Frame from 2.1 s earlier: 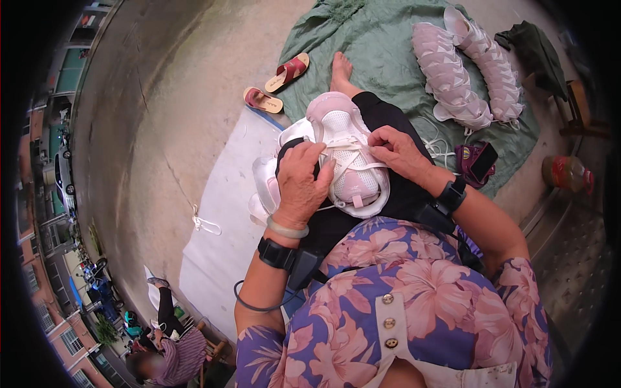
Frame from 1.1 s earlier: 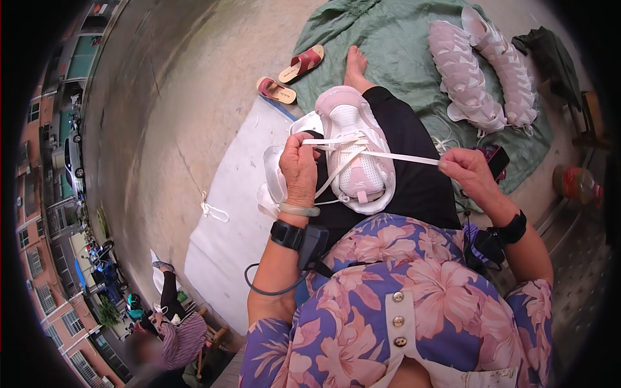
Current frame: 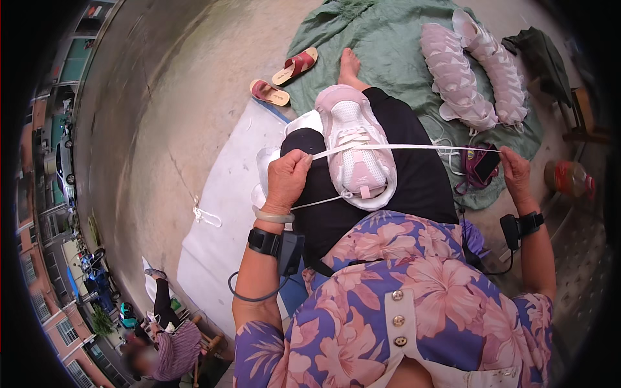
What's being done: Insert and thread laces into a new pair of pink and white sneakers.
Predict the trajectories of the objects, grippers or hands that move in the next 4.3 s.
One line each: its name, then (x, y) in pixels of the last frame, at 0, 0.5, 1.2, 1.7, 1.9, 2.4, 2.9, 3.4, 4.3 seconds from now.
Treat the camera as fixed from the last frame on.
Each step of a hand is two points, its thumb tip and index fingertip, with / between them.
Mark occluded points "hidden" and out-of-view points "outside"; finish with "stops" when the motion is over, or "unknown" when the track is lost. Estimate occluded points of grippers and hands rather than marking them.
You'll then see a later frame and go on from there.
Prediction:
left hand: (311, 161)/(309, 168) (246, 210)/(248, 209) (320, 184)/(324, 198) (328, 142)/(335, 150) (327, 147)/(336, 148) (318, 148)/(321, 151) (324, 146)/(319, 151) (335, 140)/(321, 142) (340, 149)/(315, 145)
right hand: (499, 158)/(499, 150) (529, 155)/(529, 149) (408, 158)/(406, 165) (386, 126)/(385, 129) (388, 133)/(388, 137) (386, 137)/(389, 140) (386, 146)/(386, 140) (394, 150)/(395, 139) (400, 137)/(402, 132)

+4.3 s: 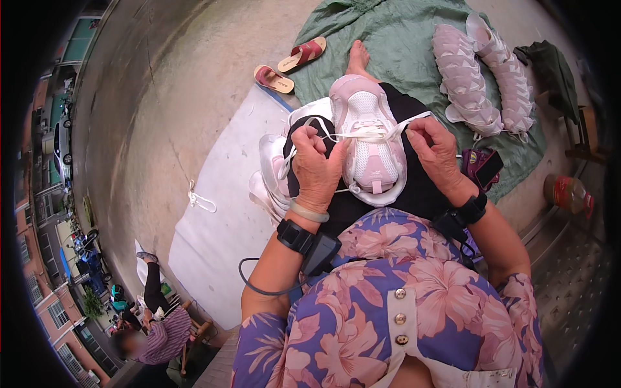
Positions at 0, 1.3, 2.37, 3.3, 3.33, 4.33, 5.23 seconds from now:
left hand: (345, 142)/(320, 137) (351, 159)/(351, 142) (326, 137)/(326, 131) (348, 151)/(345, 138) (348, 150)/(345, 137) (378, 149)/(377, 141) (218, 220)/(217, 221)
right hand: (408, 135)/(410, 130) (495, 191)/(497, 194) (403, 160)/(404, 155) (480, 163)/(479, 159) (479, 166)/(478, 163) (390, 155)/(384, 136) (390, 160)/(394, 120)

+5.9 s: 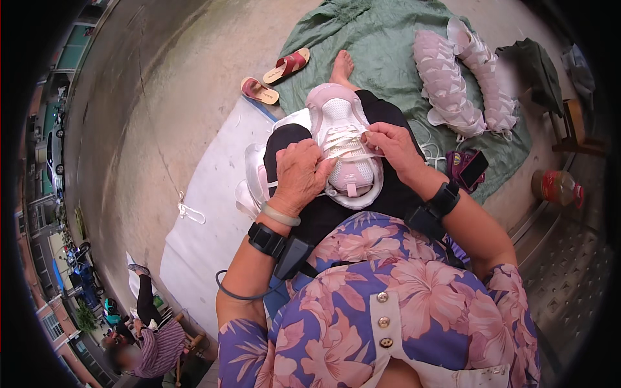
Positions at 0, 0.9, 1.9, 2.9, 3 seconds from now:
white shoelace: (344, 145) (346, 145) (360, 144) (341, 141) (340, 142)
left hand: (330, 163)/(320, 161) (284, 176)/(279, 183) (346, 133)/(344, 130) (393, 150)/(382, 151) (393, 152)/(385, 152)
right hand: (367, 134)/(367, 135) (364, 139)/(370, 143) (443, 68)/(422, 65) (501, 110)/(489, 102) (500, 112)/(488, 104)

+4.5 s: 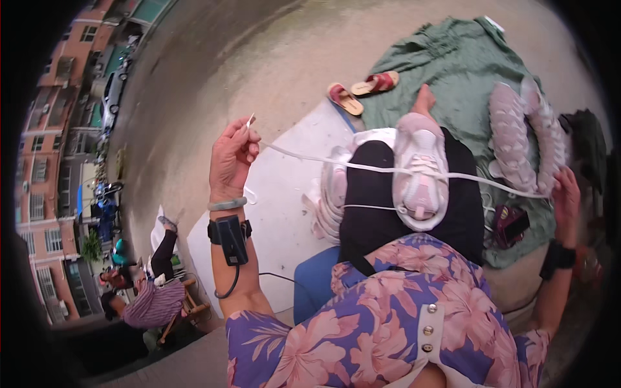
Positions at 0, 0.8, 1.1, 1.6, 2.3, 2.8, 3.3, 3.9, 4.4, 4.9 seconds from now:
left hand: (241, 127)/(247, 121) (412, 189)/(411, 183) (412, 188)/(410, 181) (411, 185)/(411, 180) (418, 184)/(418, 179) (416, 182)/(417, 175) (414, 184)/(412, 178) (404, 191)/(390, 184) (402, 179)/(402, 169) (404, 188)/(406, 178)
right hand: (569, 176)/(566, 169) (442, 192)/(438, 185) (433, 193)/(436, 185) (432, 192)/(435, 187) (435, 192)/(435, 183) (433, 189)/(434, 182) (448, 183)/(450, 182) (454, 194)/(456, 190) (504, 216)/(504, 212) (445, 185)/(445, 178)

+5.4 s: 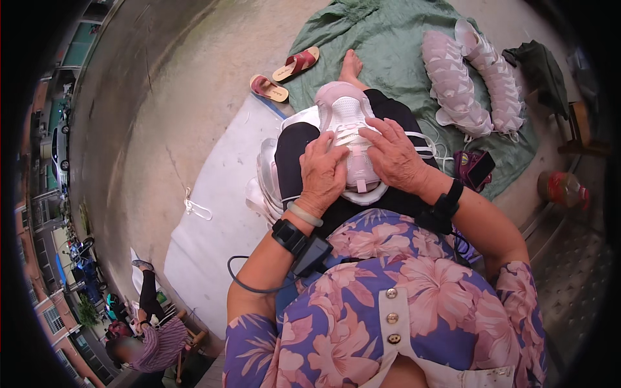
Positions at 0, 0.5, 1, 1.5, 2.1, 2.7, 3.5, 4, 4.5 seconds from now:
left hand: (342, 161)/(346, 151) (343, 162)/(348, 151) (345, 162)/(349, 150) (343, 162)/(348, 149) (350, 152)/(348, 147) (253, 174)/(248, 164) (253, 185)/(254, 183) (206, 198)/(206, 198) (280, 176)/(283, 188)
right hand: (376, 161)/(373, 152) (372, 158)/(372, 150) (367, 153)/(366, 148) (372, 155)/(372, 150) (369, 158)/(368, 152) (382, 140)/(382, 136) (395, 151)/(397, 148) (493, 136)/(490, 128) (438, 144)/(437, 156)

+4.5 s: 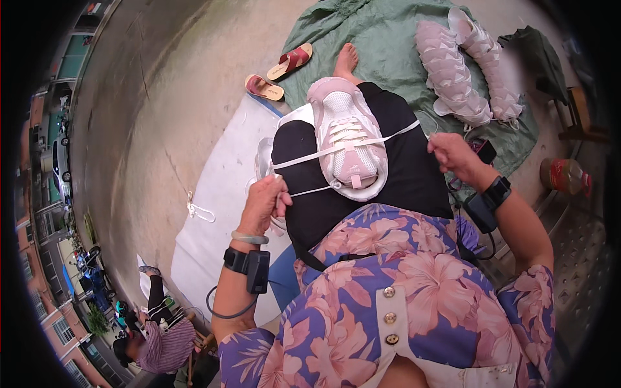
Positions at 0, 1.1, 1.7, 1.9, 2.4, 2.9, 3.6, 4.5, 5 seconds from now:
left hand: (277, 176)/(281, 188) (310, 143)/(311, 150) (315, 150)/(316, 150) (317, 151)/(317, 151) (321, 147)/(320, 145) (326, 141)/(324, 139) (336, 156)/(323, 140) (333, 152)/(328, 141) (311, 136)/(314, 134)
right hand: (436, 136)/(436, 148) (382, 135)/(380, 134) (383, 140)/(382, 136) (384, 141)/(383, 137) (379, 146)/(381, 135) (372, 167)/(381, 141) (357, 146)/(355, 139) (472, 154)/(474, 154) (415, 152)/(413, 142)

